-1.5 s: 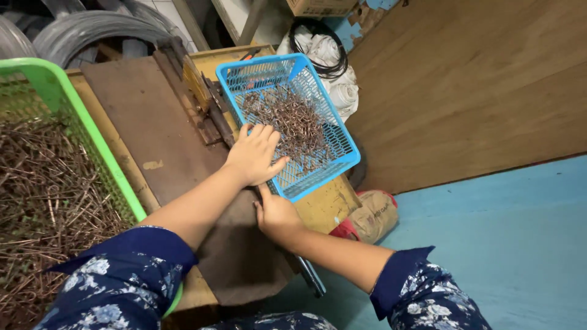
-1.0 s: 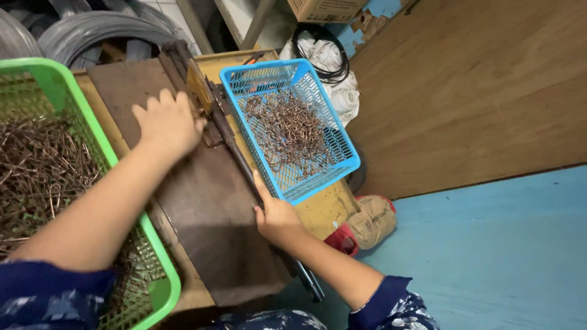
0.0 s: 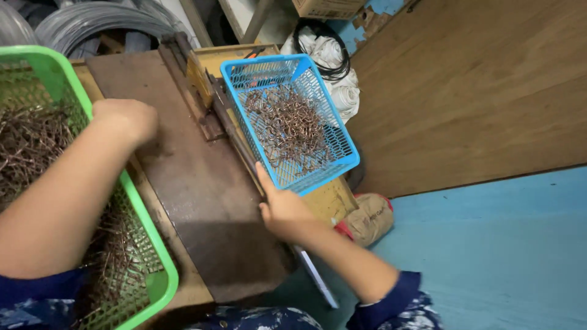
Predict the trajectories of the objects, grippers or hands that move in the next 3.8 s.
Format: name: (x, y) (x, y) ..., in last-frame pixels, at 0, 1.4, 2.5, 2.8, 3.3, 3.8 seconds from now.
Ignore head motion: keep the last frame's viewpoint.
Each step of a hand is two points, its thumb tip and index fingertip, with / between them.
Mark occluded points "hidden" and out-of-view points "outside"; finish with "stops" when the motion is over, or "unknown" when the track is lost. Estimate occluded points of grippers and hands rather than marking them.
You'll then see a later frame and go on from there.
left hand: (146, 131)/(145, 131) (101, 139)/(75, 120) (83, 164)/(56, 155) (60, 162)/(64, 172) (48, 155)/(52, 148) (61, 167)/(59, 147)

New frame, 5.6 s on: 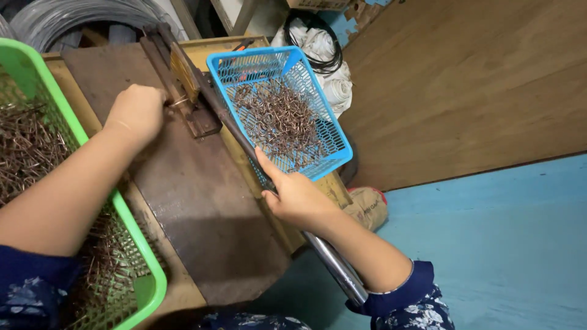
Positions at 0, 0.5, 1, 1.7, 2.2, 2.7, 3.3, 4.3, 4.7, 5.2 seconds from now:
long metal press lever: (250, 152) (246, 159) (242, 168) (246, 166) (244, 165) (240, 167) (240, 166) (238, 166) (235, 162) (240, 162)
copper wire hook: (179, 102) (194, 95) (197, 97) (196, 102) (196, 102) (196, 102) (196, 102) (190, 100) (188, 99) (185, 102)
left hand: (151, 112)/(159, 113) (176, 104)/(177, 102) (182, 107)/(178, 102) (280, 147)/(275, 130) (280, 154)/(271, 132) (278, 154)/(268, 139) (277, 157)/(265, 140) (180, 94)/(160, 71) (179, 97)/(176, 98) (177, 101)/(180, 98)
right hand: (266, 194)/(256, 147) (260, 200)/(253, 155) (254, 208)/(250, 165) (249, 204)/(251, 172) (248, 203)/(252, 177) (246, 202)/(253, 179) (246, 201)/(252, 180) (245, 202)/(247, 164) (245, 203)/(245, 166) (254, 204)/(247, 162)

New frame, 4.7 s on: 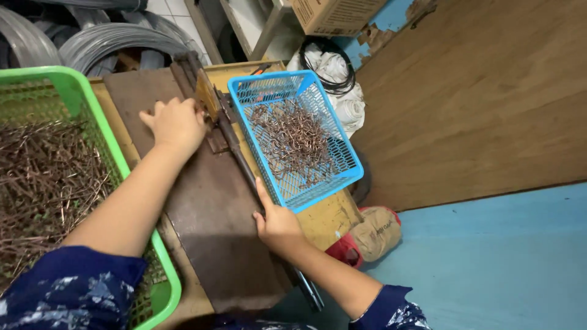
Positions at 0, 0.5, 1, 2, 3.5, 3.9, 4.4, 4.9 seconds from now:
long metal press lever: (248, 176) (253, 176) (274, 159) (246, 182) (252, 169) stops
copper wire hook: (207, 117) (205, 119) (214, 157) hidden hidden hidden hidden hidden
left hand: (199, 115)/(196, 116) (197, 118)/(200, 116) (190, 160)/(194, 152) (202, 139)/(198, 122) (118, 175)/(84, 163) (90, 156)/(72, 157) (66, 164)/(57, 150) (59, 162)/(51, 159)
right hand: (256, 217)/(257, 180) (264, 218)/(259, 177) (284, 195)/(274, 151) (257, 219)/(255, 183) (265, 210)/(263, 172) stops

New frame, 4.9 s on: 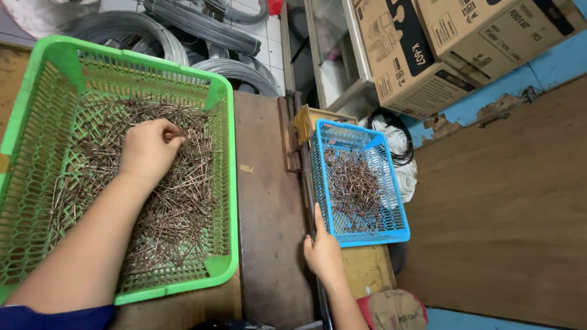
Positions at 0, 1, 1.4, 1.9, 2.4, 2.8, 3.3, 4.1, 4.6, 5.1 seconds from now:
long metal press lever: (310, 200) (313, 200) (319, 209) (334, 203) (330, 202) (320, 204) stops
copper wire hook: (180, 137) (236, 150) (287, 148) (283, 144) (292, 146) (296, 146) (298, 145) (303, 146) (326, 148) (326, 148)
left hand: (184, 139)/(179, 135) (221, 159)/(224, 158) (271, 152)/(274, 150) (267, 144)/(269, 143) (282, 143)/(278, 138) (284, 143)/(277, 139) (284, 153)/(282, 144) (281, 147)/(283, 144) (318, 165)/(328, 146) (352, 211)/(353, 187)
right hand: (309, 238)/(318, 203) (301, 239)/(319, 206) (314, 248)/(323, 208) (333, 242)/(337, 202) (327, 241)/(332, 204) (320, 244)/(325, 208) (319, 243)/(323, 206) (319, 243)/(324, 206) (316, 239)/(322, 204) (309, 238)/(317, 218)

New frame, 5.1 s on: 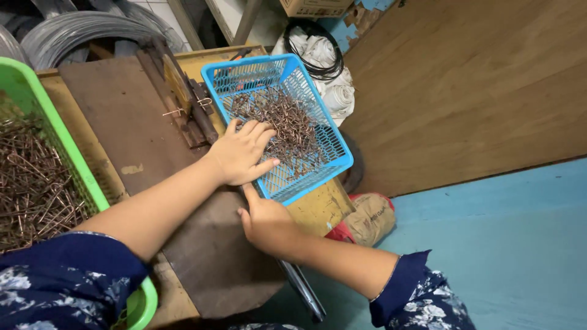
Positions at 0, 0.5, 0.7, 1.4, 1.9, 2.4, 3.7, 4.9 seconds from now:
long metal press lever: (238, 172) (238, 175) (238, 175) (236, 175) (232, 176) (248, 161) (232, 177) (239, 166)
copper wire hook: (186, 108) (186, 108) (186, 108) (186, 108) (180, 118) (182, 134) hidden hidden
left hand: (278, 163)/(272, 134) (275, 168)/(272, 139) (275, 167)/(274, 140) (274, 167)/(270, 139) (171, 118)/(159, 104) (168, 127)/(173, 126) (145, 126)/(141, 105) (84, 183)/(47, 170)
right hand: (242, 211)/(245, 185) (246, 216)/(245, 188) (246, 211)/(249, 189) (243, 211)/(246, 186) (242, 214)/(238, 174) (265, 201)/(251, 154) (246, 214)/(240, 172) (250, 205)/(246, 164)

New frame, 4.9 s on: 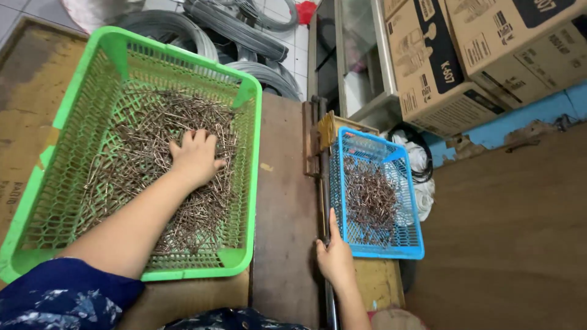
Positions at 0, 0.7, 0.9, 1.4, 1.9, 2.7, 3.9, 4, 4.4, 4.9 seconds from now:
long metal press lever: (327, 207) (326, 206) (326, 208) (325, 208) (325, 206) (326, 208) (352, 211) (351, 211) (341, 215) (329, 217)
copper wire hook: hidden hidden hidden (223, 131) (218, 137) (236, 148) (308, 152) (310, 153) (313, 154) (325, 155)
left hand: (228, 162)/(213, 143) (230, 168)/(226, 161) (233, 150)/(231, 149) (219, 133)/(225, 131) (210, 128)/(198, 114) (227, 152)/(229, 144) (290, 151)/(294, 150) (293, 151)/(297, 150) (301, 152)/(302, 149) (293, 162)/(290, 136)
right hand: (320, 242)/(333, 209) (319, 243)/(333, 208) (320, 243)/(334, 208) (317, 244)/(332, 210) (317, 244)/(331, 210) (316, 243)/(333, 210) (348, 243)/(357, 203) (347, 244)/(356, 204) (336, 249)/(346, 211) (325, 250)/(335, 215)

